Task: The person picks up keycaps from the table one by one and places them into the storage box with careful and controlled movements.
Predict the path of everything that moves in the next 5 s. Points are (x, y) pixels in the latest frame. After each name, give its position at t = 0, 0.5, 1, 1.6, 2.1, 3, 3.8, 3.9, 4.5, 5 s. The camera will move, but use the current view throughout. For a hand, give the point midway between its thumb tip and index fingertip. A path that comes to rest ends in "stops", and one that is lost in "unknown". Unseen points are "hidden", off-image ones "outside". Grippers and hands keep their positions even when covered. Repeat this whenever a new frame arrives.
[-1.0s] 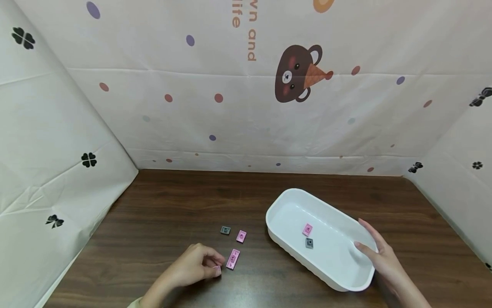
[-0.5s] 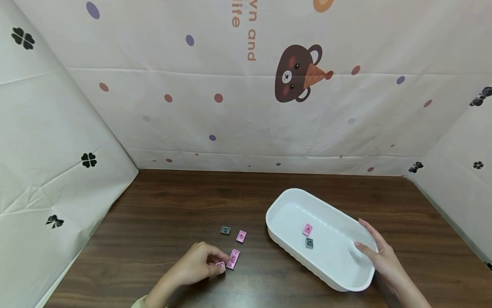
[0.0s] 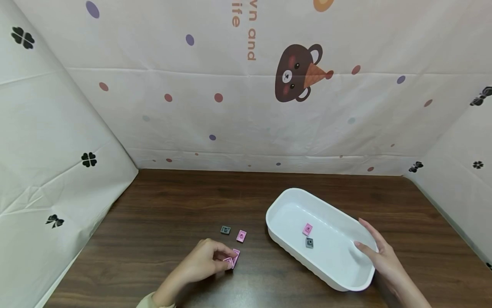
small pink keycap: (228, 263) (233, 257) (238, 254) (242, 249) (250, 247) (264, 240) (275, 229) (278, 229) (289, 224) (297, 220)
left hand: (236, 264) (240, 260) (244, 257) (249, 252) (257, 250) (270, 244) (283, 233) (285, 232) (297, 226) (305, 223)

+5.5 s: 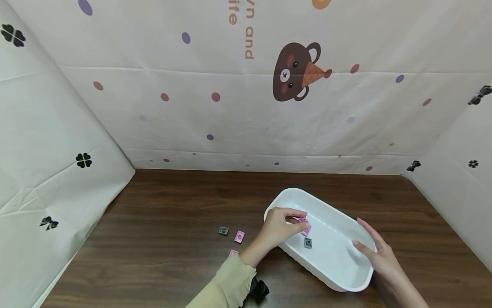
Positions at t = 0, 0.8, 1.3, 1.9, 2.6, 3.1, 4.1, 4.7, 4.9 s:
small pink keycap: (303, 221) (310, 223) (311, 226) (318, 237) (330, 232) stops
left hand: (311, 223) (318, 224) (319, 230) (319, 235) (317, 228) (312, 226) (283, 225) (263, 229) (256, 231)

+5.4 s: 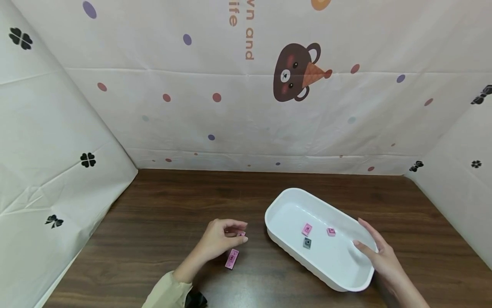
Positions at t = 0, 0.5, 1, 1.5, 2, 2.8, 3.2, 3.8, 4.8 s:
long pink keycap: (231, 258) (231, 258) (231, 258) (231, 258) (231, 263) (229, 267) (230, 266) (236, 259) (247, 246)
left hand: (247, 235) (244, 237) (244, 243) (243, 250) (241, 257) (238, 264) (240, 259) (245, 252) (255, 238)

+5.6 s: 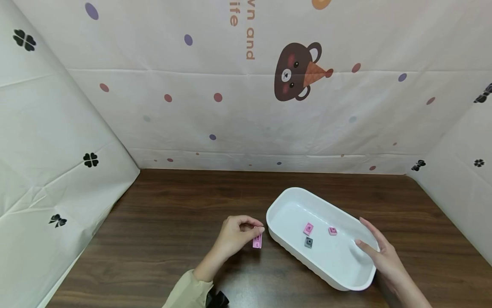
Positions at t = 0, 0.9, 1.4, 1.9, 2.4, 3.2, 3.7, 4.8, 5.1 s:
long pink keycap: (258, 239) (270, 234) (278, 230) (288, 226) (296, 223) (305, 222) (303, 229) (294, 234) (294, 234)
left hand: (265, 232) (277, 225) (285, 222) (292, 219) (301, 218) (310, 216) (311, 218) (306, 218) (298, 218)

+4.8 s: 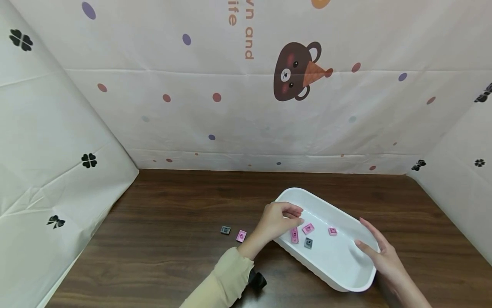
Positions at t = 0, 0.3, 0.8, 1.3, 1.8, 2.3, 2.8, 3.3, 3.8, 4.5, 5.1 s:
small pink keycap: (241, 236) (241, 236) (241, 236) (241, 236) (241, 236) (241, 236) (241, 236) (242, 236) (241, 236) (245, 230) (258, 220)
left hand: (305, 219) (297, 218) (281, 217) (267, 217) (254, 220) (249, 225) (249, 232) (248, 238) (246, 238) (251, 231) (264, 222)

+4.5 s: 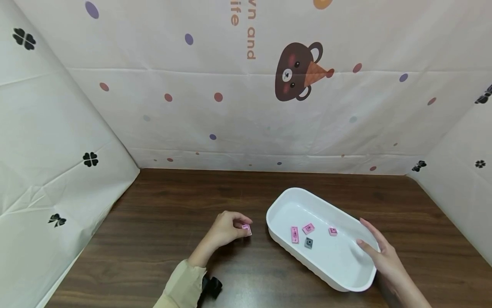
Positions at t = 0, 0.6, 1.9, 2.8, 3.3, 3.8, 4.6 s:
small pink keycap: (246, 229) (259, 220) (285, 210) (297, 212) (303, 216) (303, 224) (304, 237)
left hand: (252, 230) (265, 221) (293, 210) (304, 214) (311, 217) stops

